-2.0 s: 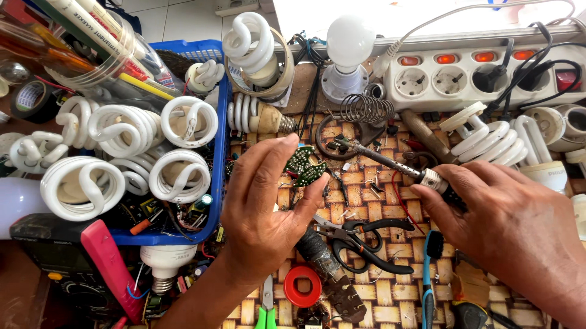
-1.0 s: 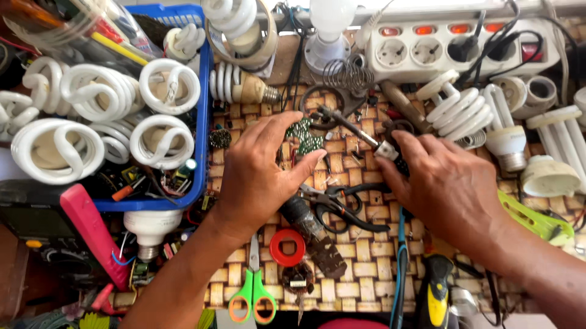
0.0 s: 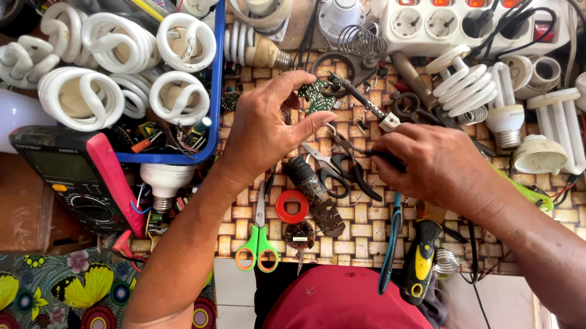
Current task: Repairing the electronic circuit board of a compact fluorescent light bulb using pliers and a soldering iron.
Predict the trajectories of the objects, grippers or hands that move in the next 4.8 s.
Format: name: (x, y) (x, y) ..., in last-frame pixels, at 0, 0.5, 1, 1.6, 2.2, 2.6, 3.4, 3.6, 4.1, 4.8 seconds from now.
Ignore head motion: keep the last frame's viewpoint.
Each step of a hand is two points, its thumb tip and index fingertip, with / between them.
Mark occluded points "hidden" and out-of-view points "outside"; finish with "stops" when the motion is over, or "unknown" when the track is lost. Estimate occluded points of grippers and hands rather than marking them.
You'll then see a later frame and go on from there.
black-handled pliers: (357, 157) (356, 159) (358, 159) (354, 162) (353, 161) (357, 162) (362, 169) (363, 169) (361, 175) (376, 171)
round green circuit board with wires: (317, 96) (316, 97) (316, 97) (304, 127) (283, 104) (315, 127) (340, 147) (337, 148) (334, 149) (343, 149)
left hand: (332, 118)/(315, 85) (333, 118)/(315, 84) (332, 119)/(316, 85) (323, 148)/(305, 111) (303, 125)/(279, 84) (330, 150)/(308, 115) (351, 161)/(338, 137) (351, 156)/(330, 150) (346, 154)/(332, 147) (334, 143)/(340, 129)
right hand: (376, 159)/(377, 149) (368, 162)/(372, 151) (366, 162)/(373, 152) (358, 161)/(362, 152) (358, 159)/(362, 147) (362, 160)/(357, 147) (348, 161)/(355, 145) (347, 164)/(352, 148) (350, 161)/(349, 146) (355, 142)/(352, 145)

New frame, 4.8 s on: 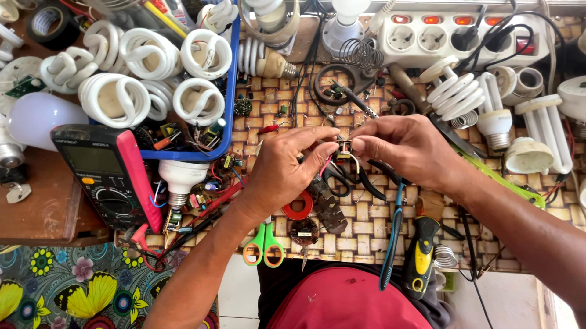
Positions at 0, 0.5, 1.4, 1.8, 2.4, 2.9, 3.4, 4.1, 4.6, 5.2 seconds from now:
left hand: (334, 141)/(339, 130) (328, 132)/(337, 132) (324, 142)/(329, 132) (309, 144)/(319, 132) (329, 145)/(325, 137) (322, 142)/(320, 135) (315, 140)/(312, 133) (240, 174)/(235, 168) (189, 192)/(195, 182) (191, 195)/(197, 185)
right hand: (354, 142)/(351, 145) (357, 139)/(351, 129) (339, 171)/(342, 140) (337, 171)/(339, 139) (341, 173)/(349, 141) (340, 173)/(349, 142) (341, 162)/(349, 136) (283, 165)/(284, 147) (246, 172)/(245, 158) (229, 184)/(232, 172)

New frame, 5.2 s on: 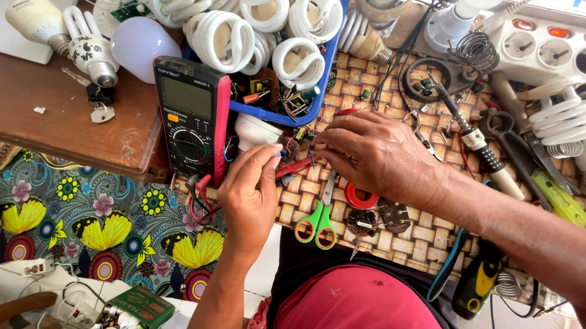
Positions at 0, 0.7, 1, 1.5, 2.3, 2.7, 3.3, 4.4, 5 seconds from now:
round green circuit board with wires: hidden (374, 159) (418, 150) (431, 152) (434, 151) (434, 151) (434, 150) (428, 156) (424, 159)
small purple-blue capacitor: (277, 155) (337, 152) (366, 150) (422, 146) (414, 143) (412, 148) (405, 152) (396, 148) (386, 153)
left hand: (272, 157)/(279, 148) (358, 163)/(371, 160) (413, 149)/(422, 144) (424, 147)/(430, 142) (416, 147)/(420, 134) (415, 156)/(416, 144) (409, 156)/(408, 149) (398, 159)/(396, 134) (405, 161)/(407, 146)
right hand: (315, 154)/(318, 144) (391, 167)/(375, 139) (434, 162)/(424, 131) (458, 146)/(425, 131) (449, 166)/(431, 126) (442, 176)/(433, 133) (441, 176)/(438, 133) (431, 173)/(448, 127) (424, 177)/(443, 129)

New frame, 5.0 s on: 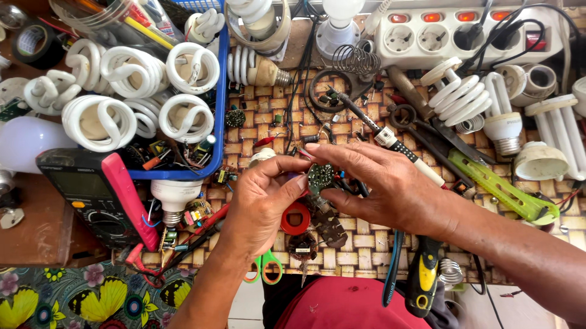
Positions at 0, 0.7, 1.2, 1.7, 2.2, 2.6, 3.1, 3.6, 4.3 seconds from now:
soldering iron: (385, 137) (387, 141) (409, 136) (411, 145) (409, 145) (408, 150) (405, 151) (404, 151) (400, 153)
round green circuit board with wires: (320, 176) (314, 141) (300, 142) (299, 141) (293, 136) (302, 149) (301, 156) (300, 156) (302, 161)
small purple-blue capacitor: (295, 175) (282, 152) (273, 135) hidden hidden hidden hidden hidden hidden
left hand: (308, 181)/(307, 165) (302, 142)/(302, 125) (289, 141)/(291, 128) (288, 139)/(293, 129) (286, 139)/(293, 128) (292, 146)/(301, 137) (291, 147)/(302, 140) (290, 147)/(302, 140) (295, 153)/(304, 146)
right hand: (323, 194)/(317, 150) (390, 164)/(407, 145) (415, 161)/(424, 135) (402, 158)/(422, 139) (399, 159)/(421, 140) (399, 162)/(419, 144) (398, 163)/(417, 146) (397, 163)/(418, 146) (394, 167)/(411, 149)

